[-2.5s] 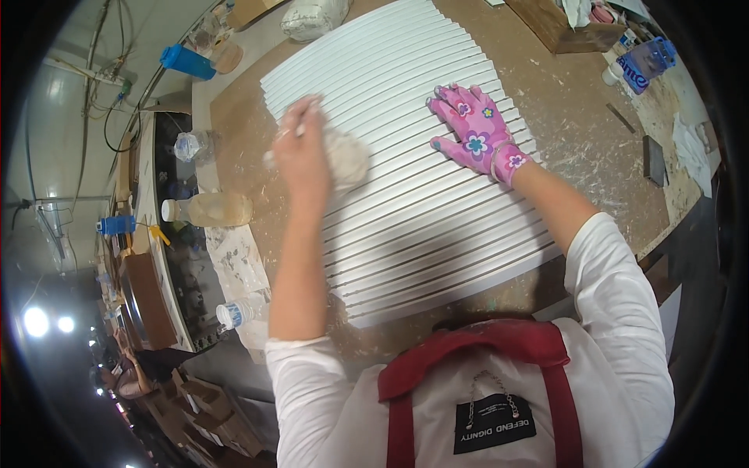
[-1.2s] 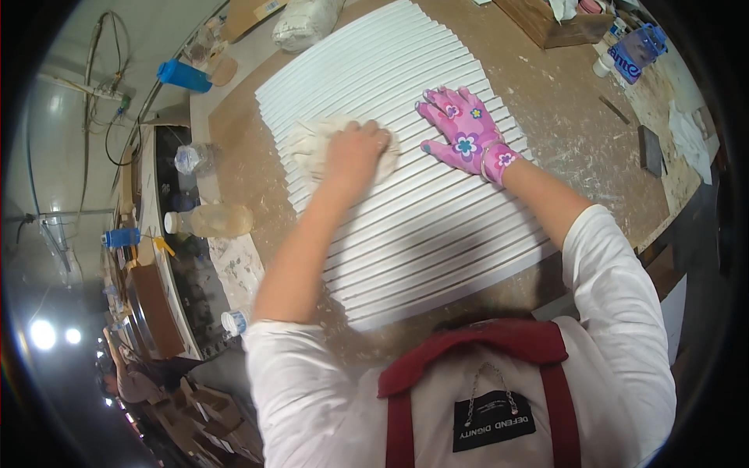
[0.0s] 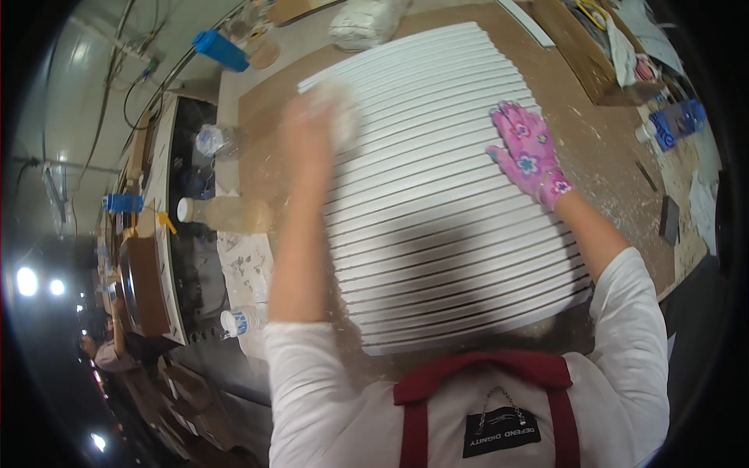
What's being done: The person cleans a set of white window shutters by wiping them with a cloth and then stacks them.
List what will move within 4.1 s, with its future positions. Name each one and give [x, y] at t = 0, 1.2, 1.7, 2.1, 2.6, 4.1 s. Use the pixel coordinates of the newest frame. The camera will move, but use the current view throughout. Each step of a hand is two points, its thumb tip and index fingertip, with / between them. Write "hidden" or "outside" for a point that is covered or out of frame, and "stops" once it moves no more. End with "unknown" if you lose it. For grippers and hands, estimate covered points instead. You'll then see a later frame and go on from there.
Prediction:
off-white cloth rag: [334, 117] [378, 79] [337, 53] [403, 40] [565, 64] [462, 115]
left hand: [337, 110]/[324, 99] [393, 90]/[376, 77] [322, 72]/[321, 63] [344, 130]/[327, 102] [357, 143]/[342, 118] [353, 147]/[339, 122]
right hand: [494, 148]/[497, 114] [491, 151]/[490, 115] [493, 138]/[500, 98] [391, 89]/[391, 75] [548, 83]/[540, 70] [483, 135]/[472, 121]

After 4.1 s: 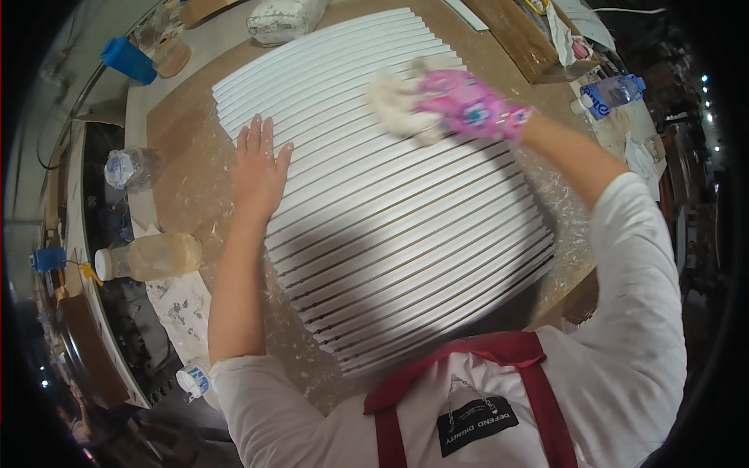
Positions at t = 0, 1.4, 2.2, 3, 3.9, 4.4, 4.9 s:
off-white cloth rag: [407, 103] [434, 3] [357, 28] outside [307, 48] [331, 51] [259, 19]
left hand: [287, 149]/[268, 123] [255, 104]/[244, 89] [244, 110]/[235, 94] [357, 8]/outside [308, 52]/[291, 54] [313, 59]/[296, 53] [272, 53]/[275, 56]
right hand: [432, 122]/[418, 109] [394, 9]/[395, 5] [381, 24]/[382, 18] [394, 17]/[389, 1] [386, 40]/[390, 19] [379, 38]/[383, 18] [367, 28]/[359, 12]

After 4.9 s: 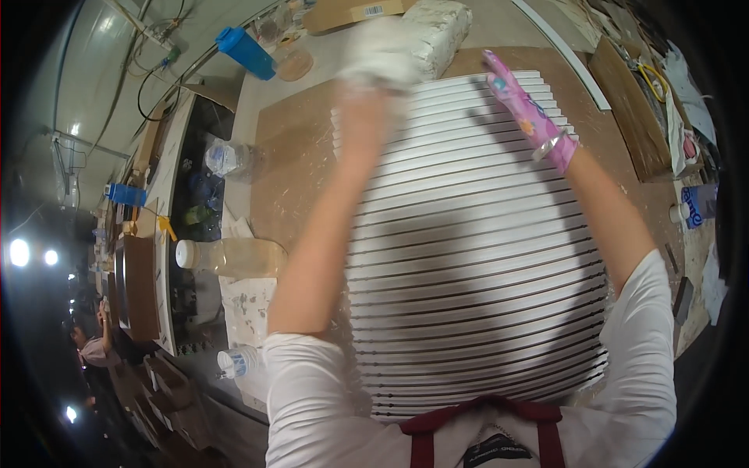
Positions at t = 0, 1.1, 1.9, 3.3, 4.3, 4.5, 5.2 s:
off-white cloth rag: [380, 58] [482, 78] [630, 161] [658, 307] [642, 319] stops
set of white shutter slats: [470, 228] [470, 228] [470, 228] [493, 285] [465, 242] [476, 233] [481, 290]
left hand: [391, 102]/[395, 102] [370, 116]/[354, 101] [374, 114]/[357, 96] [435, 399]/[429, 364] [369, 121]/[351, 99] [384, 118]/[363, 107] [358, 353]/[366, 337]
right hand: [491, 91]/[484, 69] [484, 84]/[484, 74] [617, 140]/[611, 127] [645, 292]/[655, 271] [483, 90]/[485, 64] [482, 93]/[493, 84] [520, 155]/[532, 143]

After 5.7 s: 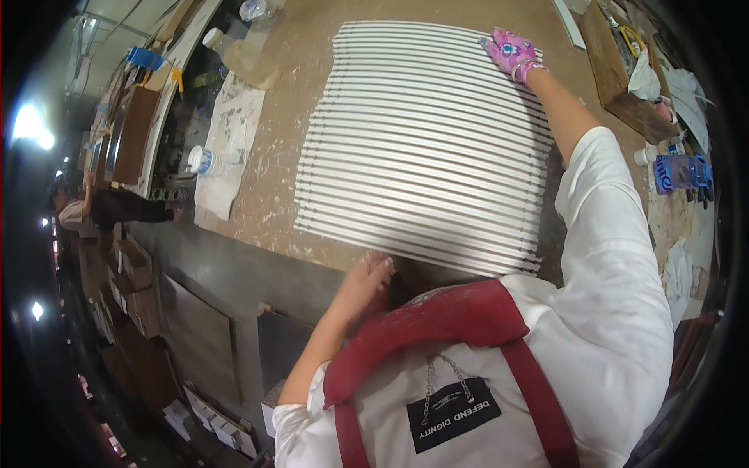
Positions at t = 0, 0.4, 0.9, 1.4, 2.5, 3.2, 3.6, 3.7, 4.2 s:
set of white shutter slats: [424, 135] [420, 143] [441, 118] [430, 109] [439, 81] [443, 70] [444, 72] [444, 70] [441, 76]
left hand: [385, 262]/[391, 262] [381, 256]/[387, 261] [331, 170]/[338, 189] [343, 53]/[333, 59] outside [386, 145]/[405, 101] [371, 175]/[394, 136] [369, 172]/[393, 133] [364, 0]/outside
right hand: [484, 41]/[497, 41] [484, 40]/[497, 38] [539, 71]/[547, 77] [502, 206]/[520, 216] [581, 165]/[579, 156] [454, 183]/[455, 135] [449, 175]/[447, 132] [461, 158]/[461, 115] [486, 4]/outside

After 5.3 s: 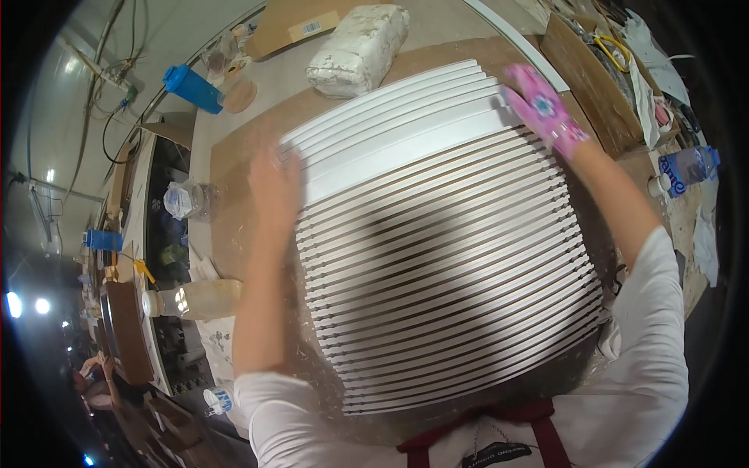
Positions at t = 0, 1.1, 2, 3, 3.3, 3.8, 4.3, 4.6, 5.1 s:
set of white shutter slats: [435, 228] [437, 237] [443, 238] [438, 244] [440, 254] [438, 259] [456, 282] [454, 264] [445, 276]
left hand: [304, 161]/[286, 144] [332, 180]/[307, 151] [301, 233]/[290, 211] [315, 262]/[282, 235] [313, 347]/[303, 328] [343, 355]/[312, 336] [308, 376]/[293, 355] [339, 395]/[328, 371] [355, 390]/[327, 369]
right hand: [499, 96]/[503, 73] [497, 111]/[505, 79] [544, 145]/[543, 126] [532, 149]/[542, 122] [583, 228]/[577, 219] [572, 257]/[576, 229] [611, 290]/[617, 260] [623, 292]/[626, 266] [580, 310]/[588, 277]

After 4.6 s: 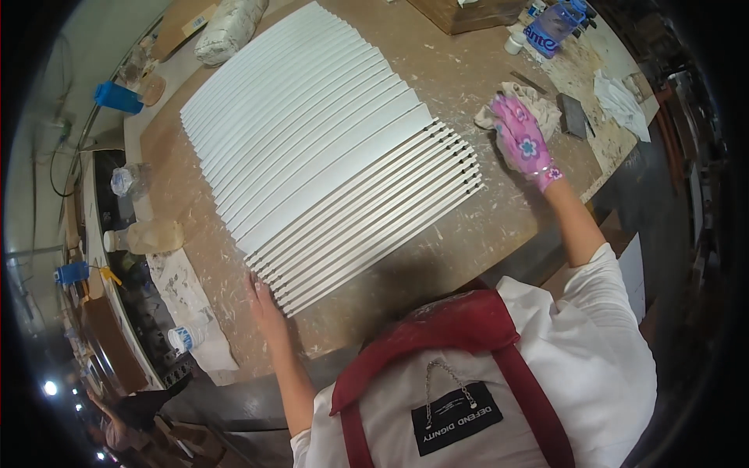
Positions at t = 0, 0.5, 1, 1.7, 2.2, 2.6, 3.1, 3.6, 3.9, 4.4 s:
set of white shutter slats: [328, 152] [315, 157] [325, 167] [326, 170] [327, 170] [326, 166] [326, 163] [320, 150] [316, 150] [312, 143]
left hand: [260, 284]/[251, 270] [276, 282]/[253, 272] [263, 295]/[251, 283] [277, 300]/[259, 288] [256, 294]/[254, 278] [242, 240]/[237, 236] [221, 233]/[231, 225] [194, 196]/[188, 194] [206, 110]/[187, 101] [219, 85]/[198, 78]
right hand: [497, 131]/[490, 108] [450, 153]/[451, 126] [477, 138]/[481, 112] [479, 151]/[482, 126] [472, 165]/[474, 138] [439, 149]/[430, 119] [424, 125]/[424, 99] [365, 54]/[368, 29] [276, 36]/[275, 14] [276, 42]/[282, 23]

